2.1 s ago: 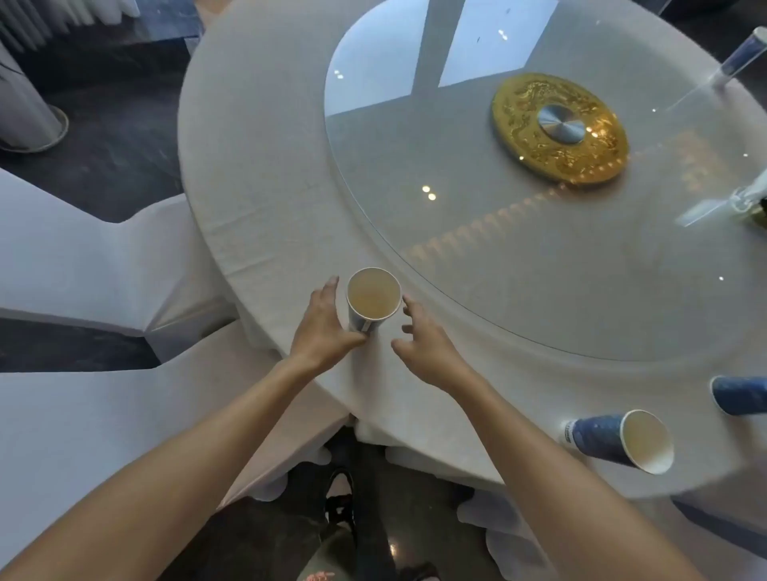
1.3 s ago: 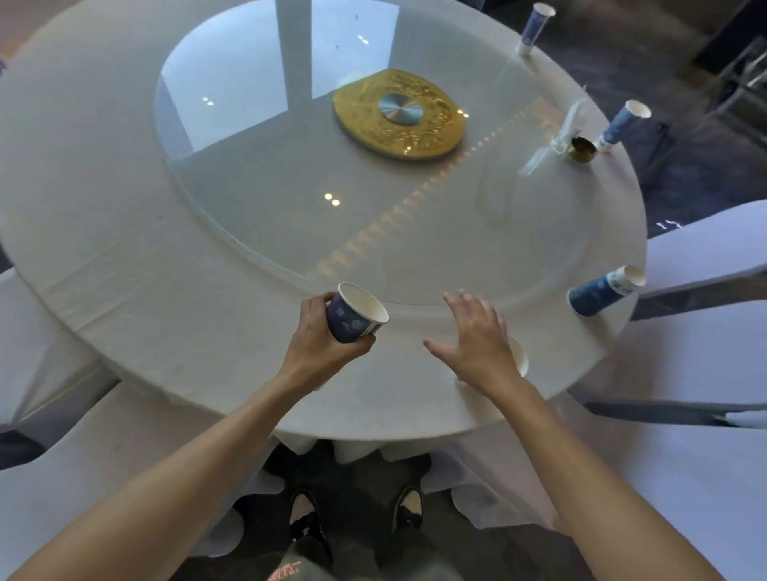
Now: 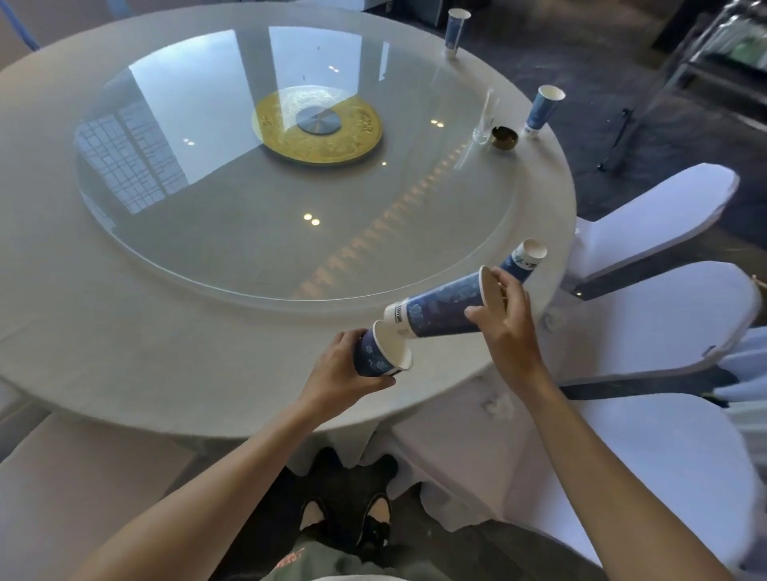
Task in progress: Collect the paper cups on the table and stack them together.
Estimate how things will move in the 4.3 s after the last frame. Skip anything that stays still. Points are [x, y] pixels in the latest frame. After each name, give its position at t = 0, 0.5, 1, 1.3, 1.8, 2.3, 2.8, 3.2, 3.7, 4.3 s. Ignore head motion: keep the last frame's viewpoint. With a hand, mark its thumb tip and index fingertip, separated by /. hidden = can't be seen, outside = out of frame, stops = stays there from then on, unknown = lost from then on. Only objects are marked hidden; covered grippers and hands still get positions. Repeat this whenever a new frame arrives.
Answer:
blue paper cup: [380, 351] [435, 386] [468, 444] [489, 455] [497, 441] [466, 424] [488, 423] [565, 406] [681, 436] [641, 408]
blue paper cup: [446, 307] [480, 382] [493, 448] [492, 448] [480, 432] [461, 428] [478, 426] [531, 399] [594, 393] [560, 371]
crumpled white tissue: [497, 407] [497, 407] [497, 407] [497, 407] [497, 407] [506, 409] [516, 412] [591, 381] hidden hidden
left hand: [396, 383]/[376, 335] [453, 419]/[446, 366] [490, 484]/[489, 426] [517, 491]/[510, 434] [526, 462]/[498, 416] [485, 437]/[465, 405] [510, 441]/[487, 404] [596, 426]/[569, 382] [725, 454]/[682, 407] [681, 416]/[631, 380]
right hand: [471, 311]/[487, 275] [472, 390]/[493, 352] [481, 450]/[502, 421] [502, 457]/[514, 425] [540, 427]/[544, 399] [495, 426]/[490, 395] [519, 414]/[515, 410] [581, 380]/[587, 375] [717, 429]/[714, 452] [695, 388]/[692, 407]

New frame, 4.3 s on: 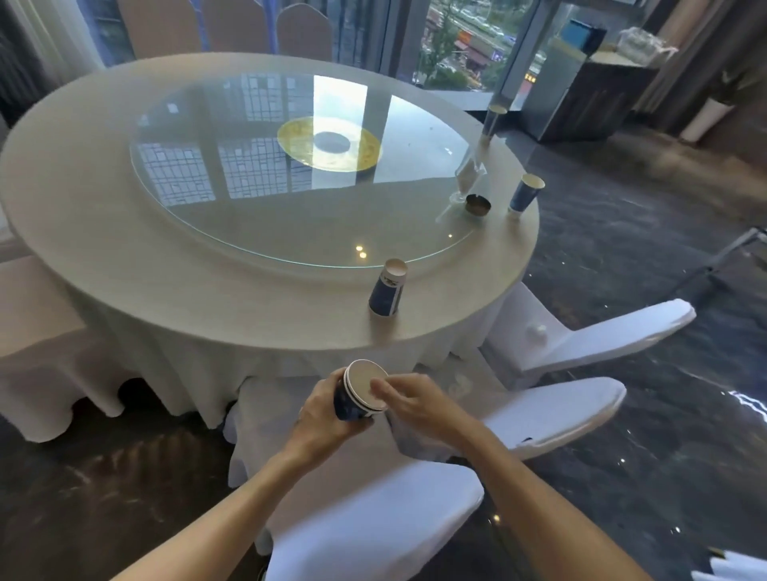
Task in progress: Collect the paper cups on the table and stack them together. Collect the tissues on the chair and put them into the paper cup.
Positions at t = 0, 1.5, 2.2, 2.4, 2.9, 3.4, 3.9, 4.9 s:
blue paper cup: [348, 400] [407, 352] [474, 301] [510, 305] hidden hidden hidden hidden
blue paper cup: [364, 383] [404, 326] [453, 276] [499, 288] [583, 309] [554, 321] [469, 345] [454, 374]
blue paper cup: [387, 289] [423, 285] [515, 336] [540, 335] [630, 337] [589, 324] [490, 346] [466, 371]
crumpled white tissue: [459, 386] [459, 386] [459, 386] [459, 386] [459, 386] [459, 386] [459, 386] [463, 401]
left hand: [372, 422]/[355, 373] [429, 346]/[393, 326] [478, 299]/[444, 284] [525, 316]/[490, 294] [615, 337]/[566, 308] [570, 342]/[548, 308] [487, 361]/[456, 341] [469, 385]/[440, 370]
right hand: [370, 381]/[374, 409] [435, 307]/[428, 286] [508, 379]/[502, 347] [524, 374]/[520, 344] [582, 364]/[571, 339] [556, 326]/[538, 296] [496, 347]/[482, 327] [471, 392]/[460, 391]

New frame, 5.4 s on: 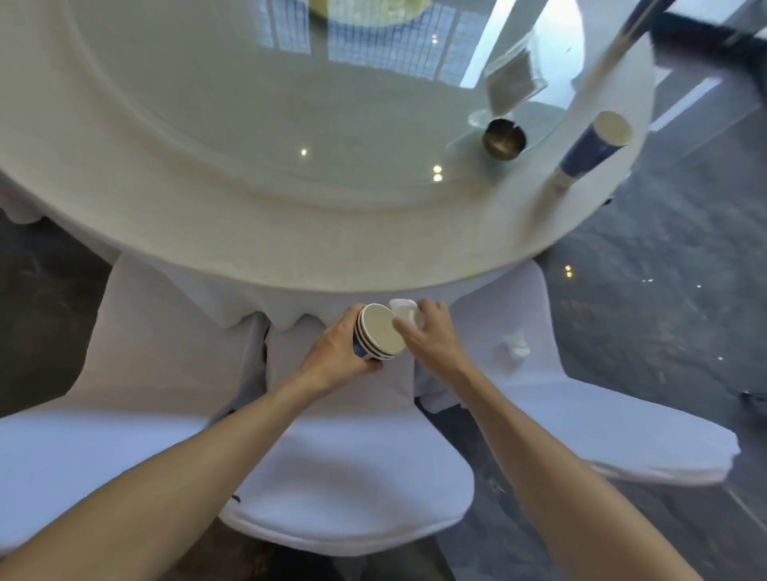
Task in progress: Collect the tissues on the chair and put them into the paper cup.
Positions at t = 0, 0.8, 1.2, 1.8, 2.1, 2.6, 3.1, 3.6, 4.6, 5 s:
blue paper cup: [380, 331] [558, 367] [563, 336] [538, 317] [518, 323] [513, 341] [589, 305] [676, 292] outside outside
blue paper cup: [361, 344] [536, 389] [541, 351] [524, 330] [506, 335] [503, 352] [575, 314] [657, 303] outside outside
crumpled white tissue: [404, 310] hidden hidden [540, 326] [521, 331] [516, 346] hidden hidden hidden hidden
crumpled white tissue: [516, 347] [516, 347] [516, 347] [516, 347] [516, 347] [511, 378] [610, 284] [676, 296] hidden hidden
left hand: [384, 367]/[375, 314] [570, 418]/[549, 350] [569, 377]/[551, 318] [545, 345]/[528, 304] [526, 346]/[508, 311] [518, 362]/[503, 328] [595, 332]/[584, 294] [678, 328]/[680, 279] outside outside
right hand: [398, 319]/[407, 315] [577, 387]/[560, 395] [586, 348]/[571, 367] [563, 337]/[568, 301] [533, 352]/[526, 318] [520, 376]/[514, 373] [609, 286]/[620, 284] [689, 298]/[669, 299] outside outside

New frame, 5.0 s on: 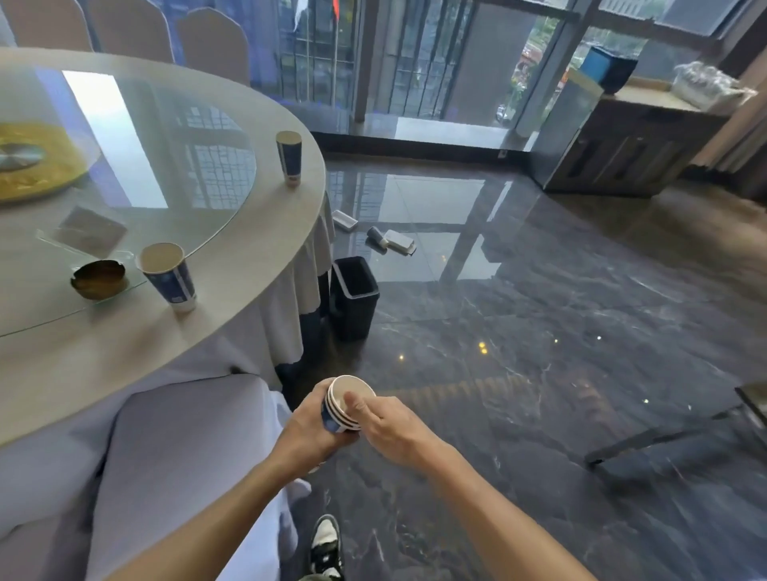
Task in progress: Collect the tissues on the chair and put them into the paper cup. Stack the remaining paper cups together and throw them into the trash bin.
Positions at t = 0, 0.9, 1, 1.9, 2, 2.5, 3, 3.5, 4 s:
blue paper cup: [349, 399] [290, 274] [268, 276] [108, 278] [104, 277] [101, 209] [250, 150] [308, 165] [279, 151]
blue paper cup: [332, 417] [289, 295] [273, 300] [154, 301] [153, 301] [162, 231] [280, 171] hidden hidden
blue paper cup: [169, 276] [169, 276] [169, 276] [169, 276] [162, 276] [233, 262] [307, 220] [328, 203] [293, 184]
crumpled white tissue: hidden hidden hidden hidden hidden hidden hidden [314, 152] [279, 136]
left hand: [369, 432]/[348, 383] [315, 296]/[272, 272] [300, 295]/[250, 275] [146, 274]/[97, 292] [141, 273]/[94, 293] [138, 198]/[116, 221] [277, 151]/[244, 164] [330, 170]/[299, 173] [299, 156]/[272, 158]
right hand: [346, 390]/[348, 421] [301, 278]/[298, 286] [286, 274]/[283, 282] [163, 284]/[151, 232] [163, 287]/[152, 243] [228, 258]/[219, 232] [296, 207]/[293, 190] [319, 182]/[312, 167] [303, 149]/[308, 135]

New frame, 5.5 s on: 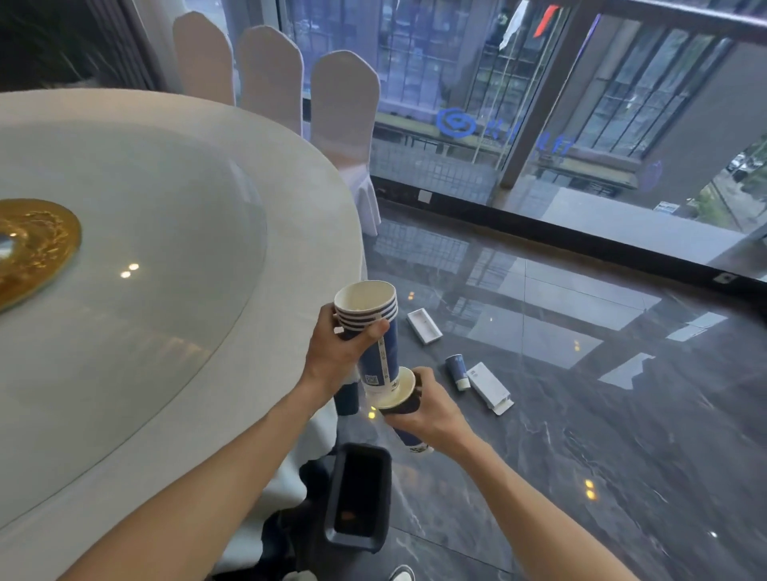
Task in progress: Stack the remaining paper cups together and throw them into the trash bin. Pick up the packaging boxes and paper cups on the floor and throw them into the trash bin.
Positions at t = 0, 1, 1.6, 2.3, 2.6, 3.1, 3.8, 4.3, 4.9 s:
blue paper cup: [366, 298] [412, 459] [365, 514] [351, 526] [352, 510] [352, 510] [352, 510] [352, 510] hidden
crumpled white tissue: hidden [404, 454] [363, 499] [352, 510] hidden hidden hidden hidden hidden
left hand: [389, 326]/[355, 308] [393, 440]/[406, 438] [353, 498]/[354, 494] [345, 527]/[351, 525] [359, 498]/[358, 490] [464, 415]/[440, 394] [534, 317]/[503, 293] [503, 305]/[475, 293] [452, 333]/[438, 335]
right hand: [384, 417]/[406, 383] [408, 494]/[414, 455] [381, 496]/[373, 498] [369, 520]/[369, 515] [386, 500]/[382, 501] [496, 431]/[492, 418] [551, 325]/[554, 308] [526, 312]/[542, 294] [484, 367]/[493, 358]

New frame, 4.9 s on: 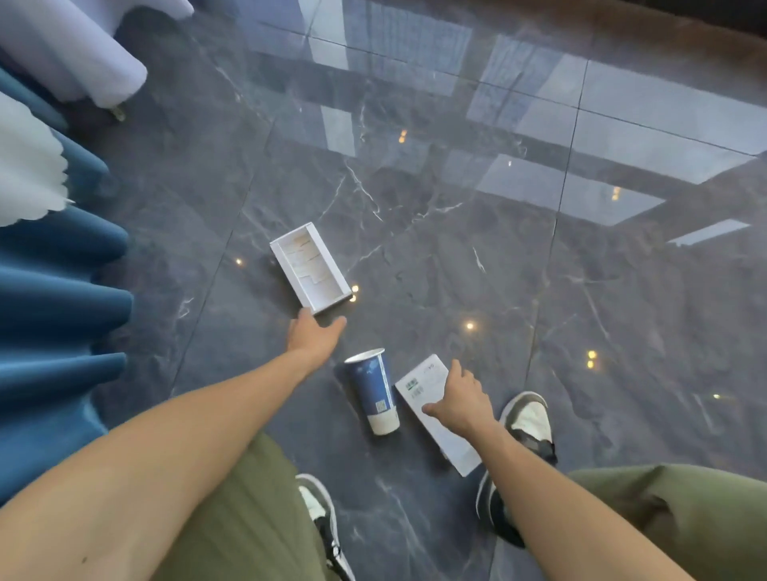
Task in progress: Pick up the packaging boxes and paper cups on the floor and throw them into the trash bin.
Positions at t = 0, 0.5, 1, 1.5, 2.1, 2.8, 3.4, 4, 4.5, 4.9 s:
blue paper cup: [373, 391] [373, 391] [373, 391] [373, 391] [373, 391] [455, 330] hidden hidden hidden hidden
open white box tray: [310, 268] [310, 268] [359, 263] [369, 276] [333, 252] [364, 264] hidden hidden hidden hidden
white carton with open flap: [439, 413] [442, 411] [448, 334] [403, 296] [366, 291] [374, 339] hidden hidden hidden hidden
left hand: [342, 320]/[313, 319] [320, 306]/[294, 307] [347, 283]/[334, 282] [375, 278]/[371, 296] [356, 278]/[343, 278] [371, 335]/[342, 308] unknown
right hand: [423, 408]/[455, 369] [428, 396]/[452, 380] [456, 312]/[469, 318] [423, 278]/[419, 290] [394, 342]/[419, 331] [437, 329]/[491, 297] unknown

